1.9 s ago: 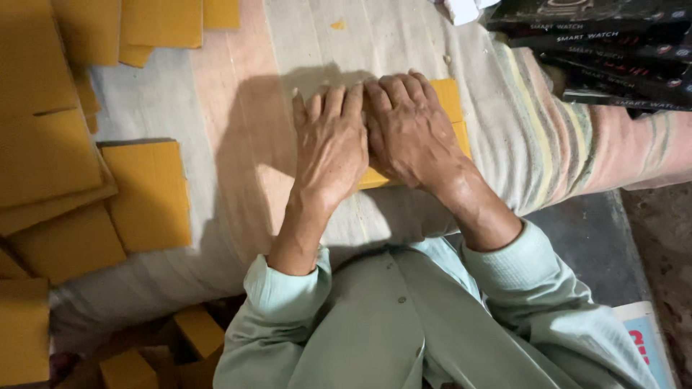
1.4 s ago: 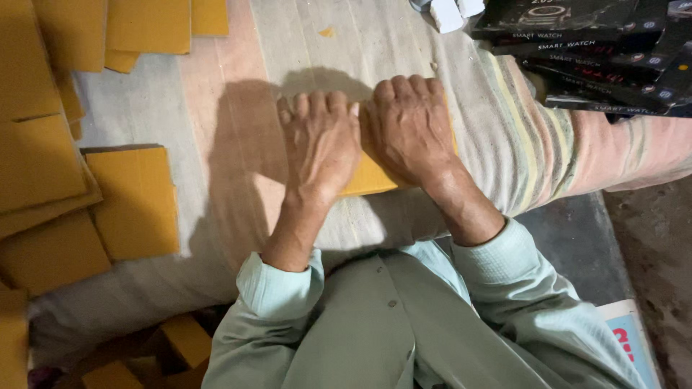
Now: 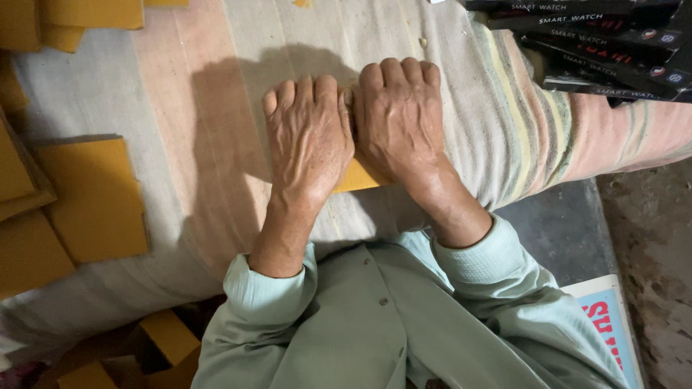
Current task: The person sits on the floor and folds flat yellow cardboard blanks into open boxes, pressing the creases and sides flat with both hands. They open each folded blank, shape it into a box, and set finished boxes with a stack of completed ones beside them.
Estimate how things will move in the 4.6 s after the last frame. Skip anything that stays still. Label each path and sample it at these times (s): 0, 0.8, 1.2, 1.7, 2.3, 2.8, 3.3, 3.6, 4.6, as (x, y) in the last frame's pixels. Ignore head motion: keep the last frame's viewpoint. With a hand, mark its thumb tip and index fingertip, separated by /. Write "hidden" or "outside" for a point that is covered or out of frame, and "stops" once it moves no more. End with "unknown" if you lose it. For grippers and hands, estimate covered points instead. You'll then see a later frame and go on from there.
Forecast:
right hand: (354, 93)/(372, 91) (349, 93)/(363, 90) (346, 99)/(358, 91) (360, 88)/(376, 88) (357, 91)/(375, 87) (354, 94)/(366, 86) (356, 94)/(375, 90) (357, 97)/(376, 91) (369, 85)/(377, 80)

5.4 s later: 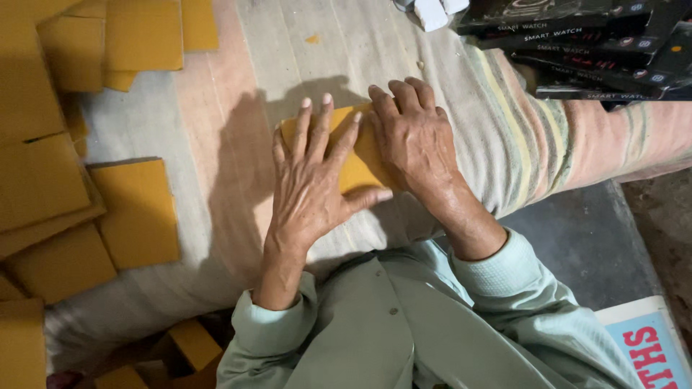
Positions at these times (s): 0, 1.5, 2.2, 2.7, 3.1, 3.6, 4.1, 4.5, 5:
left hand: (385, 196)/(354, 114) (349, 194)/(335, 120) (355, 185)/(333, 136) (372, 193)/(351, 123) (368, 195)/(346, 127) (361, 192)/(317, 126) (364, 190)/(338, 131) (354, 192)/(317, 129) (358, 192)/(332, 128)
right hand: (373, 120)/(376, 89) (354, 188)/(347, 117) (361, 179)/(358, 126) (363, 188)/(368, 120) (366, 192)/(366, 120) (358, 187)/(368, 121) (358, 189)/(369, 121) (355, 195)/(370, 118) (353, 198)/(370, 119)

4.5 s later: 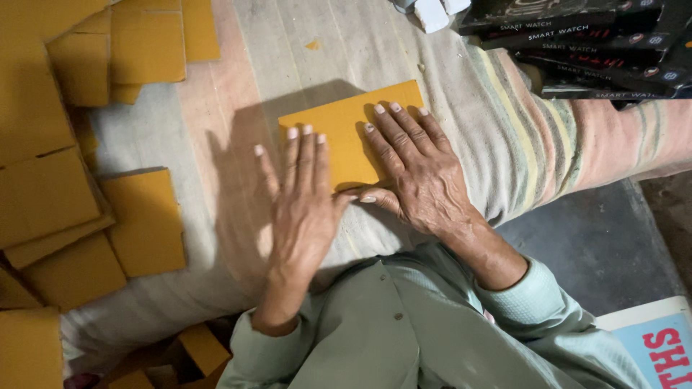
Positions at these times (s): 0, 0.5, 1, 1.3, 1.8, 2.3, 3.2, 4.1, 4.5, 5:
left hand: (357, 196)/(319, 134) (361, 196)/(333, 133) (351, 198)/(330, 131) (368, 193)/(328, 130) (364, 194)/(329, 132) (363, 182)/(328, 130) (351, 159)/(333, 111) (344, 142)/(309, 99) (340, 115)/(330, 117) (342, 102)/(317, 117)
right hand: (357, 200)/(371, 123) (355, 203)/(371, 124) (359, 180)/(355, 119) (367, 191)/(358, 121) (352, 182)/(340, 122) (372, 175)/(384, 110) (348, 119)/(354, 94) (353, 129)/(360, 104) (346, 120)/(358, 107) (358, 98)/(389, 96)

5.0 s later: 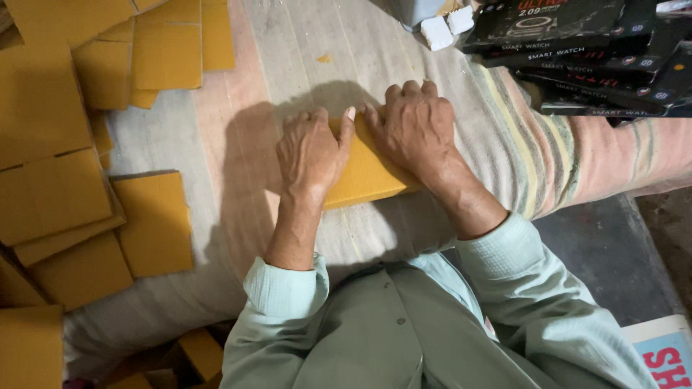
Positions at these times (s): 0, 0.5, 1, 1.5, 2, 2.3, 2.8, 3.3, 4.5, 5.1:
left hand: (351, 114)/(325, 126) (346, 118)/(330, 131) (337, 120)/(320, 109) (329, 139)/(302, 101) (321, 142)/(294, 107) (348, 137)/(323, 100) (342, 142)/(316, 105) (328, 163)/(296, 123) (322, 147)/(321, 119) (335, 214)/(284, 162)
right hand: (366, 109)/(395, 109) (371, 115)/(395, 112) (370, 138)/(378, 95) (367, 129)/(374, 87) (394, 113)/(406, 69) (358, 129)/(367, 86) (361, 137)/(368, 93) (368, 151)/(378, 103) (431, 113)/(427, 97) (405, 193)/(412, 154)

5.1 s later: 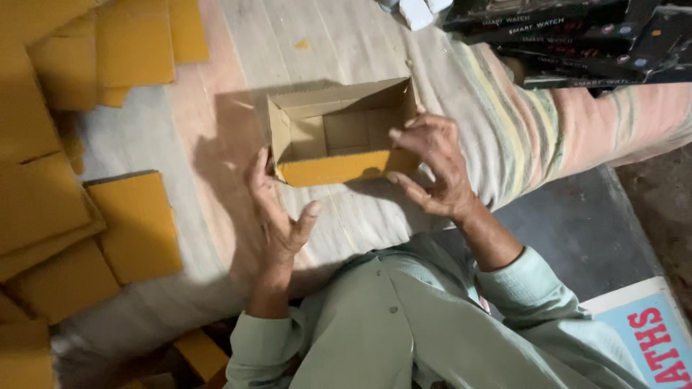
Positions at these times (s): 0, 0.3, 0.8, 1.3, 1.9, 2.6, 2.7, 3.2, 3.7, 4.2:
yellow cardboard box: (344, 132) (343, 130) (343, 127) (343, 130) (343, 131) (344, 135) (344, 136) (345, 140) (340, 141) (341, 147)
left hand: (322, 204)/(264, 154) (325, 174)/(301, 147) (329, 173)/(305, 167) (328, 176)/(311, 167) (339, 184)/(327, 172) (322, 146)/(267, 98) (319, 147)/(272, 104) (307, 171)/(298, 138) (321, 141)/(296, 114) (329, 117)/(314, 114)
right hand: (392, 177)/(395, 137) (406, 164)/(400, 136) (382, 128)/(366, 90) (386, 121)/(383, 81) (372, 172)/(367, 149) (373, 137)/(397, 76) (371, 133)/(398, 82) (316, 152)/(333, 99) (334, 132)/(342, 88) (334, 119)/(348, 82)

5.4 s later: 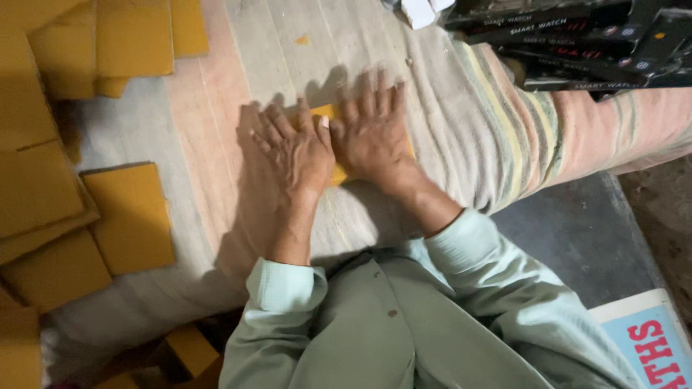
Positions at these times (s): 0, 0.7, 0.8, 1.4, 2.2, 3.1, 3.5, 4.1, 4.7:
left hand: (319, 120)/(295, 95) (311, 133)/(287, 105) (295, 143)/(270, 117) (309, 151)/(285, 121) (321, 118)/(319, 107) (326, 103)/(314, 116) (327, 104)/(321, 108) (325, 99)/(312, 110) (326, 103)/(314, 113)
right hand: (331, 116)/(346, 76) (346, 123)/(356, 81) (365, 119)/(379, 77) (356, 144)/(374, 96) (322, 114)/(328, 99) (328, 105)/(345, 98) (327, 101)/(344, 96) (345, 91)/(356, 90) (338, 104)/(353, 93)

